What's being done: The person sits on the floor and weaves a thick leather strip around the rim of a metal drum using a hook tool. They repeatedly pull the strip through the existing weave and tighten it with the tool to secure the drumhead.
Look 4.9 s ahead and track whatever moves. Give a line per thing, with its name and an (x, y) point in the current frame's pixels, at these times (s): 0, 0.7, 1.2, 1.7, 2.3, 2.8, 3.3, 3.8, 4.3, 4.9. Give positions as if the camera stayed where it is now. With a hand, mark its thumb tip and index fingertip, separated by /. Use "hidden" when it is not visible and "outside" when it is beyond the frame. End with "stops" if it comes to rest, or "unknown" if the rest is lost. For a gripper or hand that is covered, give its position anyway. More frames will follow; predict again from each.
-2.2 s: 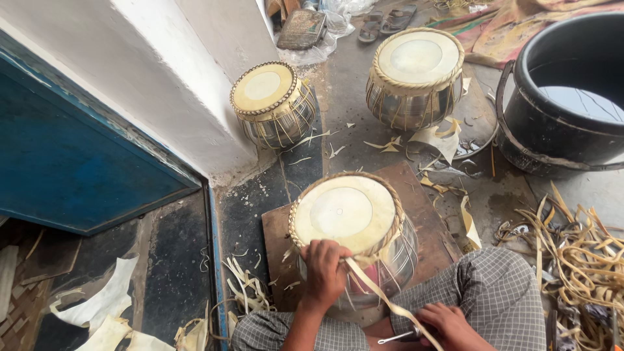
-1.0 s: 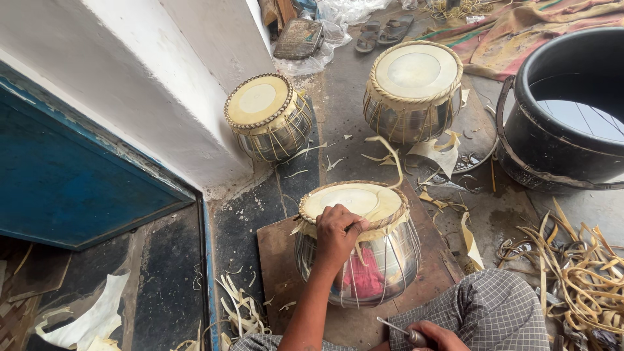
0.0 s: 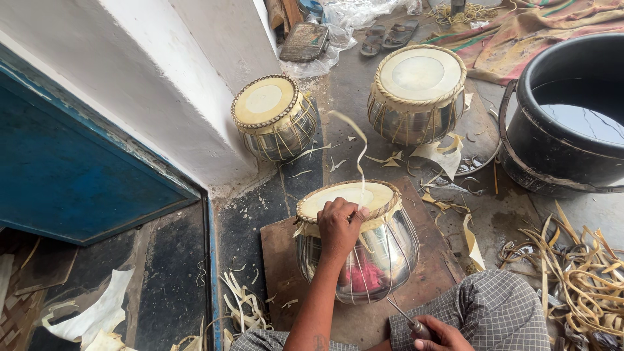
metal drum with braided hide rim: (357, 239) (359, 238) (355, 240) (357, 238) (319, 235) (349, 232) (352, 246) (353, 240) (351, 243) (356, 245)
wooden-handled hook tool: (416, 327) (424, 301) (410, 267) (428, 228) (345, 215) (355, 222) (362, 205) (403, 267) (398, 266) (381, 256)
pale leather weaving strip: (362, 146) (351, 153) (340, 159) (343, 158) (334, 161) (340, 166) (333, 170) (335, 178) (334, 177) (344, 185)
left hand: (368, 210)/(357, 212) (368, 214)/(358, 213) (361, 214)/(355, 214) (362, 216)/(356, 214) (350, 228)/(349, 222) (349, 232)/(351, 228) (361, 226)/(354, 221) (360, 230)/(350, 218) (372, 236)/(348, 221) (368, 231)/(359, 229)
right hand: (417, 339)/(411, 322) (426, 314)/(424, 301) (419, 291)/(418, 275) (437, 260)/(419, 204) (370, 243)/(338, 206) (375, 245)/(349, 217) (385, 237)/(371, 211) (410, 290)/(410, 256) (405, 287)/(405, 254) (388, 288)/(389, 249)

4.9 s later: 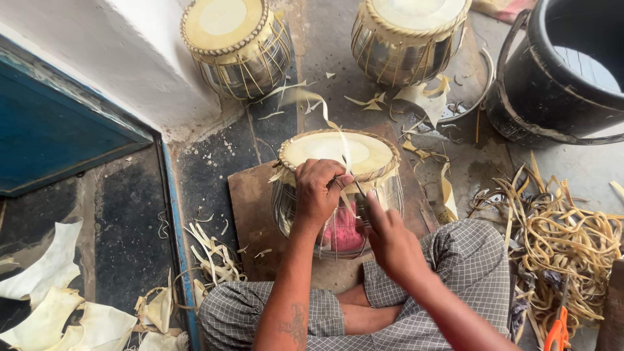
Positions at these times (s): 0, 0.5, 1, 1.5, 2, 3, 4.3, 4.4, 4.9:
metal drum with braided hide rim: (339, 190) (334, 193) (334, 200) (335, 204) (335, 202) (333, 196) (333, 201) stops
wooden-handled hook tool: (363, 202) (357, 223) (383, 260) (378, 250) (381, 252) (373, 239) stops
pale leather weaving strip: (330, 124) (323, 142) (369, 233) (330, 185) (323, 186) (331, 178) (318, 184) stops
left hand: (353, 176)/(343, 174) (344, 187)/(337, 180) (347, 213)/(344, 209) (346, 213)/(343, 212) (349, 204)/(352, 195) (361, 204)/(357, 206) (348, 199)/(341, 208) (345, 198)/(338, 208) (339, 196)/(332, 205)
right hand: (367, 233)/(372, 195) (366, 251)/(363, 219) (410, 263)/(400, 266) (365, 212)/(364, 208) (357, 217)/(357, 211) (366, 209)/(371, 209) (363, 258)/(371, 248) (363, 256)/(368, 247) (369, 261)/(367, 254)

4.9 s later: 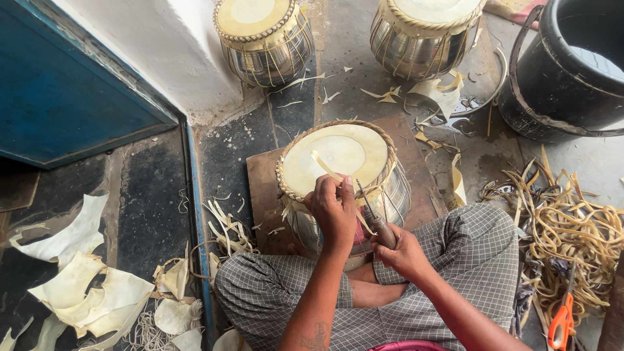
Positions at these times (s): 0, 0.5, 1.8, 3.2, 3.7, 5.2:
wooden-handled hook tool: (377, 223) (379, 224) (414, 280) (414, 280) (414, 280) (332, 256)
pale leather weaving strip: (326, 168) (329, 163) (376, 198) (367, 203) (367, 204) (348, 201)
left hand: (349, 179)/(343, 187) (360, 182)/(351, 184) (361, 199)/(358, 187) (365, 191)/(360, 182) (357, 186)/(359, 181) (333, 162)/(334, 159)
right hand: (374, 247)/(372, 240) (371, 241)/(387, 226) (386, 231)/(390, 236) (370, 209)/(374, 216) (376, 220)/(377, 219) (384, 257)/(357, 230)

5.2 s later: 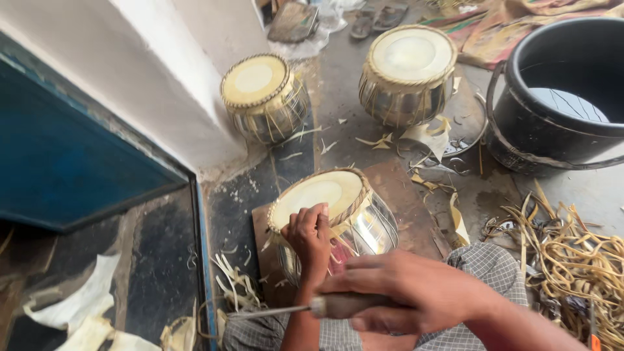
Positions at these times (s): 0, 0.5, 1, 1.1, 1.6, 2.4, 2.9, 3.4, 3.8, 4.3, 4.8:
wooden-handled hook tool: (322, 306) (343, 157) (366, 133) (363, 139) (361, 203) (370, 241) (362, 240) (358, 239) (354, 238) (352, 245) (386, 265)
pale leather weaving strip: (343, 246) (364, 273) (377, 271) (380, 269) (361, 261) (355, 259) (347, 257) (344, 251) (359, 271) (344, 261) (390, 302)
left hand: (326, 210)/(326, 207) (318, 203)/(317, 200) (348, 215)/(341, 209) (348, 211)/(340, 213) (322, 205)/(320, 201) (343, 217)/(322, 205) (333, 217)/(313, 207) (331, 215)/(310, 209) (326, 213)/(305, 212) (325, 211)/(316, 213) (357, 243)/(354, 239)
right hand: (369, 303)/(344, 278) (363, 185)/(345, 149) (381, 173)/(364, 145) (383, 168)/(367, 141) (373, 230)/(370, 200) (378, 263)/(374, 234) (371, 260)/(364, 233) (365, 257)/(359, 230) (358, 250)/(354, 225) (350, 257)/(346, 224) (391, 276)/(384, 254)

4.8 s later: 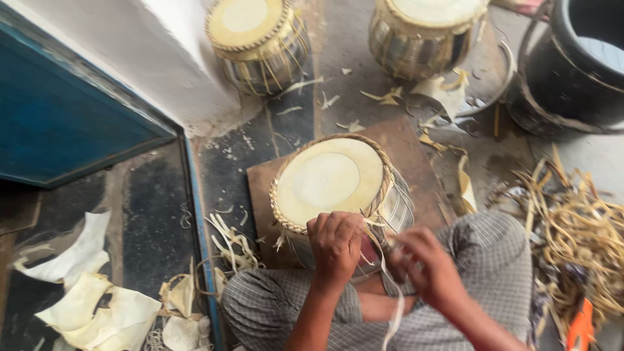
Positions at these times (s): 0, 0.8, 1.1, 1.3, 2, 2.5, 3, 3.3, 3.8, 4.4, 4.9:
metal drum with braided hide rim: (338, 195) (347, 216) (346, 216) (347, 214) (349, 209) (354, 218) (362, 214) (357, 208) (358, 232) (344, 229) (343, 228)
wooden-handled hook tool: (390, 244) (401, 278) (399, 278) (400, 278) (394, 254) (406, 259) (421, 242) (400, 241) (489, 247) (398, 239) (339, 249)
pale leather weaving strip: (392, 283) (400, 297) (399, 295) (400, 296) (384, 275) (380, 273) (394, 242) (383, 238) (383, 328) (360, 310) (349, 296)
left hand: (362, 221)/(360, 216) (371, 251)/(368, 247) (369, 251)/(364, 248) (373, 249)/(368, 246) (374, 223)/(367, 212) (371, 211)/(369, 199) (394, 238)/(389, 219) (386, 240)/(380, 222) (368, 310)/(362, 304) (347, 280)/(343, 273) (335, 277)/(336, 260)
right hand: (394, 255)/(389, 233) (384, 249)/(384, 246) (389, 245)/(385, 237) (385, 245)/(382, 235) (391, 278)/(397, 246) (405, 276)/(407, 250) (402, 242)/(411, 235) (389, 244)/(400, 242) (489, 263)/(495, 243) (422, 210)/(418, 189) (349, 220)/(348, 214)

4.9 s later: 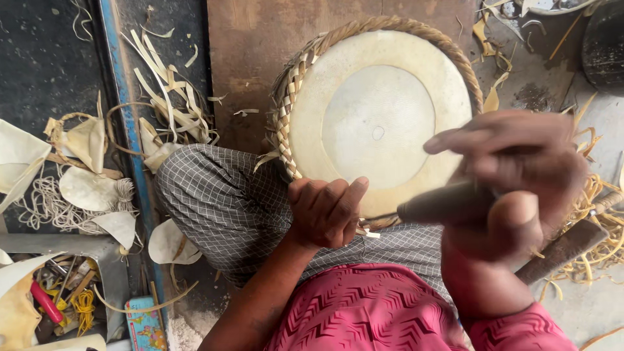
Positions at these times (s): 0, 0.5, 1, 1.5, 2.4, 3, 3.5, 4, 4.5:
metal drum with braided hide rim: (376, 127) (380, 125) (377, 138) (387, 139) stops
wooden-handled hook tool: (429, 208) (373, 189) (398, 187) (388, 171) (388, 171) (388, 171) (388, 175) (387, 168) (403, 181)
pale leather weaving strip: (369, 232) (367, 232) (360, 264) (340, 233) (342, 252) (345, 245) stops
left hand: (351, 199)/(362, 178) (345, 198)/(350, 182) (357, 204)/(351, 190) (350, 232)/(355, 231) (370, 261)/(370, 240) (351, 227)/(354, 217) (356, 228)/(355, 219) (354, 229)/(355, 221) (360, 220)/(333, 214)
right hand: (505, 182)/(484, 156) (380, 122)/(365, 149) (430, 150)/(422, 138) (342, 259)/(338, 260) (373, 266)/(376, 258) (415, 228)/(419, 228) (391, 177)/(405, 119) (388, 158)/(396, 117) (413, 191)/(392, 166)

